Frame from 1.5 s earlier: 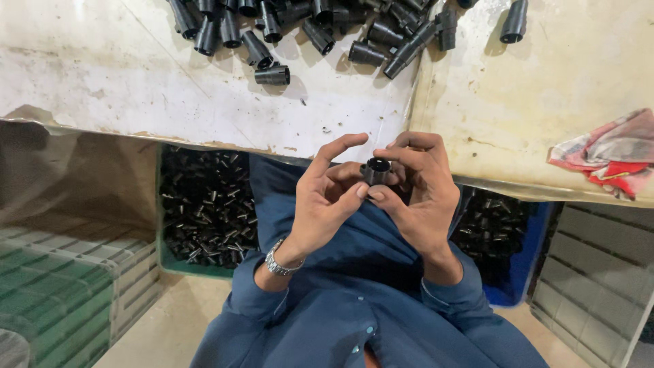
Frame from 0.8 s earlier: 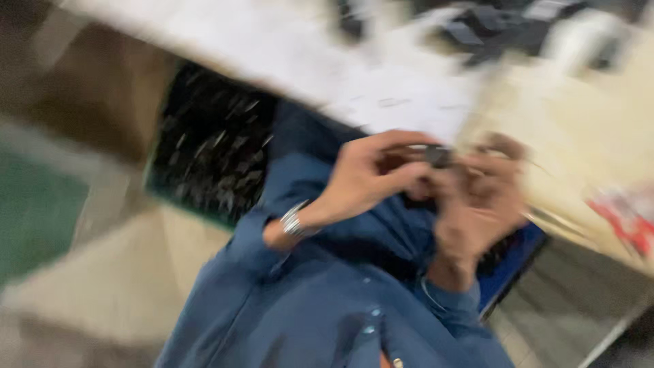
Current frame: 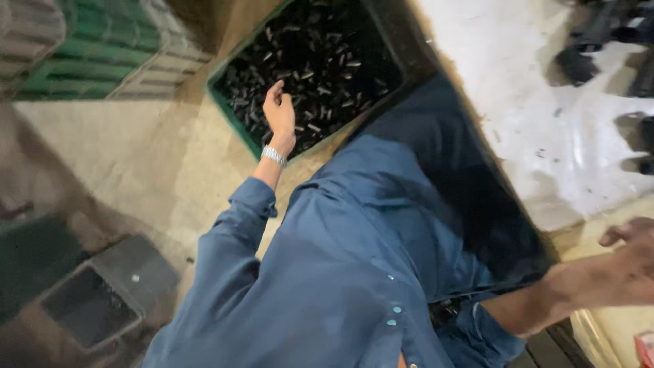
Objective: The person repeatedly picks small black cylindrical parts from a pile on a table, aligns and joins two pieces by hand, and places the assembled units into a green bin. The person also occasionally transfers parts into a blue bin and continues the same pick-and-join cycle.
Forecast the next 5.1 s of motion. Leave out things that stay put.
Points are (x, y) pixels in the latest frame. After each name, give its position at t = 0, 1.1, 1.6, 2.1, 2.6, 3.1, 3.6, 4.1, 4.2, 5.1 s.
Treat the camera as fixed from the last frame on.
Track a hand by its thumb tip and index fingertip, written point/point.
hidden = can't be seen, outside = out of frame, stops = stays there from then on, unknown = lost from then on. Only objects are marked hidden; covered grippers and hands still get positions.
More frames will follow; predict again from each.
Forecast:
black cylindrical part: hidden (613, 74) outside (637, 156) (608, 162) (578, 159) (576, 197) (578, 206) (576, 207) (565, 215)
black cylindrical part: hidden (647, 244) (651, 162) (621, 180) (600, 171) (605, 167) (567, 206) (564, 209) stops
left hand: (288, 76)/(282, 59) (609, 70)/(641, 57) (598, 161)/outside (534, 171)/(622, 169) (559, 156)/(612, 145) (555, 170)/(609, 141) (537, 203)/(595, 175) (538, 215)/(597, 183) (536, 214)/(595, 182) (534, 227)/(580, 197)
right hand: (650, 233)/(634, 228) (643, 218)/outside (586, 178)/(649, 144) (591, 181)/(650, 158) (586, 188)/(620, 154) (583, 180)/(633, 159) (543, 212)/(590, 204) (540, 217)/(585, 205) stops

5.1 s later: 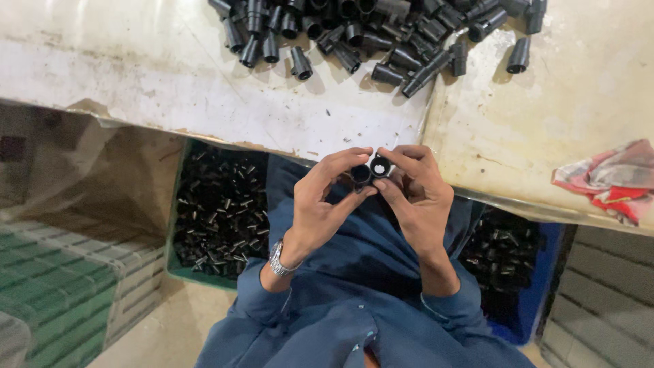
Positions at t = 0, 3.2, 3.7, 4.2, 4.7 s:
black cylindrical part: hidden hidden hidden (181, 234) (396, 213)
left hand: (373, 191)/(364, 155) (201, 197)/(174, 204) (182, 211)/(170, 213) (184, 233)/(184, 226) (380, 206)/(397, 204)

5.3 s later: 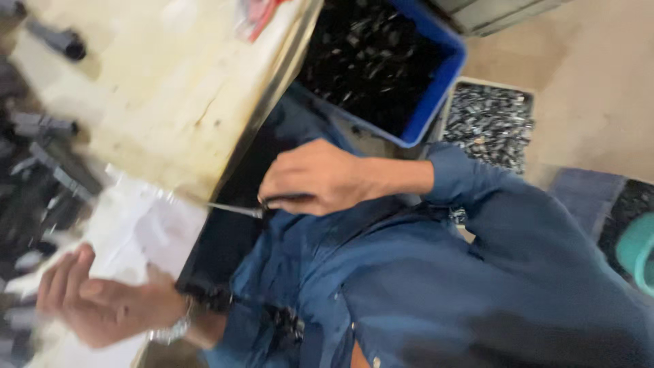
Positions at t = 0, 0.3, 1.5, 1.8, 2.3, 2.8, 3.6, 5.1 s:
black cylindrical part: hidden hidden hidden hidden hidden (73, 263) (175, 238) (149, 312)
black cylindrical part: hidden hidden hidden (98, 203) (116, 167) (115, 151) (182, 213) (151, 302)
black cylindrical part: hidden hidden hidden (47, 155) (37, 172) (37, 172) (37, 172) hidden
left hand: (81, 283)/(85, 254) (109, 268)/(115, 240) (121, 294)/(97, 297) (91, 246)/(45, 241) (87, 189)/(31, 191) (103, 253)/(27, 270) (203, 232)/(156, 234) (171, 310)/(133, 316)
right hand: (289, 200)/(279, 192) (521, 145)/(518, 140) (83, 184)/outside (128, 204)/(55, 197) (116, 178)/(101, 160) (126, 155)/(81, 123) (201, 222)/(163, 206) (168, 286)/(139, 261)

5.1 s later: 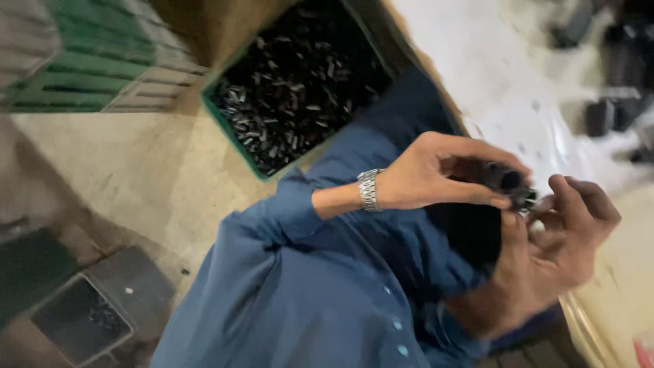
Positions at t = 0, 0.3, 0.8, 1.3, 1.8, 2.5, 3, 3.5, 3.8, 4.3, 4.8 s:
black cylindrical part: (504, 179) (290, 86) hidden hidden hidden hidden hidden hidden hidden hidden hidden
black cylindrical part: (522, 198) (297, 93) hidden hidden hidden hidden hidden hidden hidden hidden hidden
black cylindrical part: hidden hidden (616, 181) (644, 205) (570, 246) (572, 264) (530, 243) hidden hidden hidden hidden
black cylindrical part: (599, 117) (599, 117) (599, 117) (613, 102) (519, 180) (487, 211) (501, 204) hidden hidden hidden hidden
black cylindrical part: (574, 22) (574, 22) (574, 22) (574, 22) (574, 22) (574, 22) (574, 22) (574, 22) (574, 22) (591, 23) (534, 185)
black cylindrical part: hidden hidden hidden hidden hidden hidden hidden hidden hidden (633, 181) (546, 250)
left hand: (490, 196)/(512, 163) (309, 81)/(303, 66) (278, 63)/(279, 58) (572, 130)/(647, 123) (519, 177)/(542, 167) (484, 218)/(499, 203) (493, 210)/(509, 209) (326, 93)/(323, 72) (330, 65)/(328, 47) (595, 67)/(642, 35) (536, 183)/(558, 179)

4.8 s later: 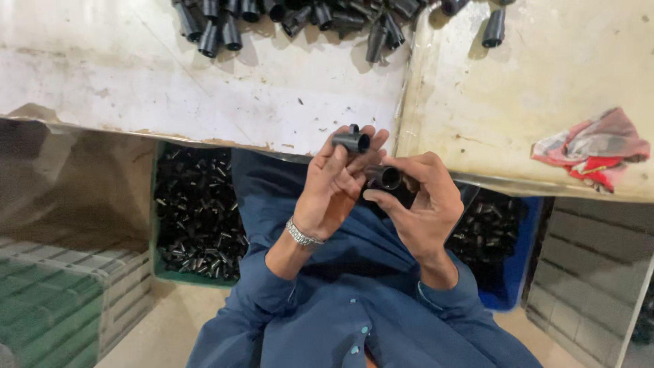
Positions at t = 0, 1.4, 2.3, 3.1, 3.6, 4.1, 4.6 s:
black cylindrical part: (350, 141) (340, 183) hidden hidden hidden hidden hidden
black cylindrical part: (384, 178) (350, 201) hidden hidden hidden hidden hidden
black cylindrical part: hidden hidden hidden (340, 156) (354, 174) (350, 182) (202, 214)
black cylindrical part: hidden hidden (391, 67) (376, 181) (373, 187) (371, 192) hidden
left hand: (336, 146)/(353, 127) (326, 194)/(339, 171) (283, 113)/(287, 96) (334, 168)/(334, 147) (349, 189)/(356, 163) (348, 194)/(351, 165) (212, 221)/(201, 203)
right hand: (364, 191)/(391, 156) (345, 209)/(368, 181) (378, 99)/(378, 78) (363, 194)/(382, 154) (363, 197)/(382, 167) (370, 198)/(378, 168) (390, 131)/(393, 107)

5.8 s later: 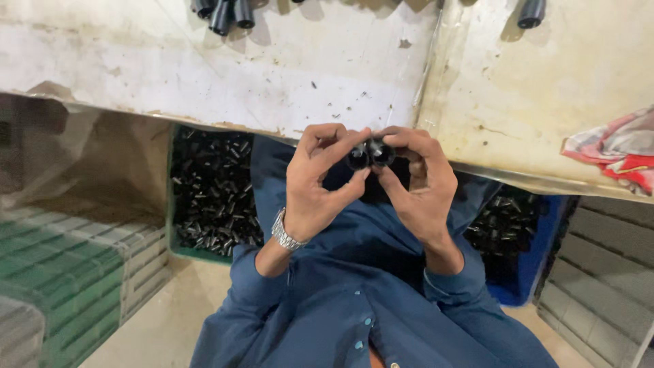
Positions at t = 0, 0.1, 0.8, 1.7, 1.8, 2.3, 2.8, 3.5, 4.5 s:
black cylindrical part: (381, 152) (382, 155) (383, 166) (343, 172) (289, 176) hidden hidden hidden hidden
black cylindrical part: (359, 155) (359, 154) (362, 166) (326, 173) (276, 179) hidden hidden hidden hidden
black cylindrical part: hidden hidden hidden hidden hidden hidden (274, 30) (373, 157) (382, 160)
black cylindrical part: hidden hidden hidden hidden hidden outside (307, 5) (399, 163) (403, 158)
left hand: (363, 170)/(365, 128) (362, 171)/(367, 123) (371, 183)/(375, 147) (330, 191)/(330, 160) (280, 195)/(279, 170) (222, 109)/(204, 87) (277, 48)/(277, 32) (382, 174)/(371, 136) (402, 180)/(380, 145)
right hand: (374, 166)/(390, 137) (379, 169)/(390, 139) (381, 179)/(392, 150) (359, 187)/(358, 156) (343, 189)/(339, 155) (341, 116)/(321, 70) (316, 29)/outside (395, 180)/(408, 138) (419, 168)/(429, 137)

